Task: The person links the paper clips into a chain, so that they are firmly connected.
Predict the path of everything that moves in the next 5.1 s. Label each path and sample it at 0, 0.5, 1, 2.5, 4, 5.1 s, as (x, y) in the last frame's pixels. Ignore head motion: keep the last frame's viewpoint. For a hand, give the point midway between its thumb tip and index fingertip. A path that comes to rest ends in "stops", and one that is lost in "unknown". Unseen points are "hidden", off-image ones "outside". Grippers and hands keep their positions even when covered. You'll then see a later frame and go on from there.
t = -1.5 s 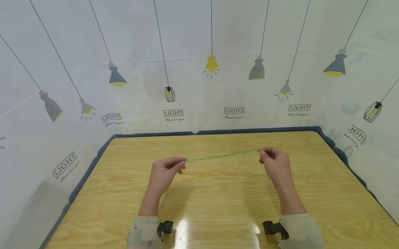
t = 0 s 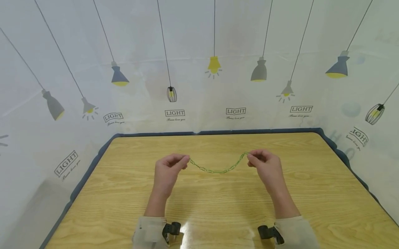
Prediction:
green paper clip chain: (218, 170) (219, 175) (221, 171) (222, 172) (227, 171) (227, 161)
left hand: (191, 156) (209, 154) (219, 155) (223, 158) (220, 155) (216, 156)
right hand: (246, 152) (233, 153) (227, 154) (226, 158) (227, 161) (237, 157)

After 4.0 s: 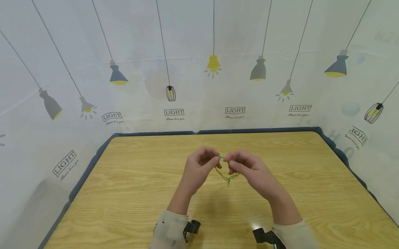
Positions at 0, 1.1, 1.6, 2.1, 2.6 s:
green paper clip chain: (227, 170) (226, 160) (226, 159) (225, 159) (222, 168)
left hand: (219, 155) (215, 155) (218, 153) (217, 154) (216, 165)
right hand: (227, 160) (236, 156) (235, 155) (234, 156) (228, 164)

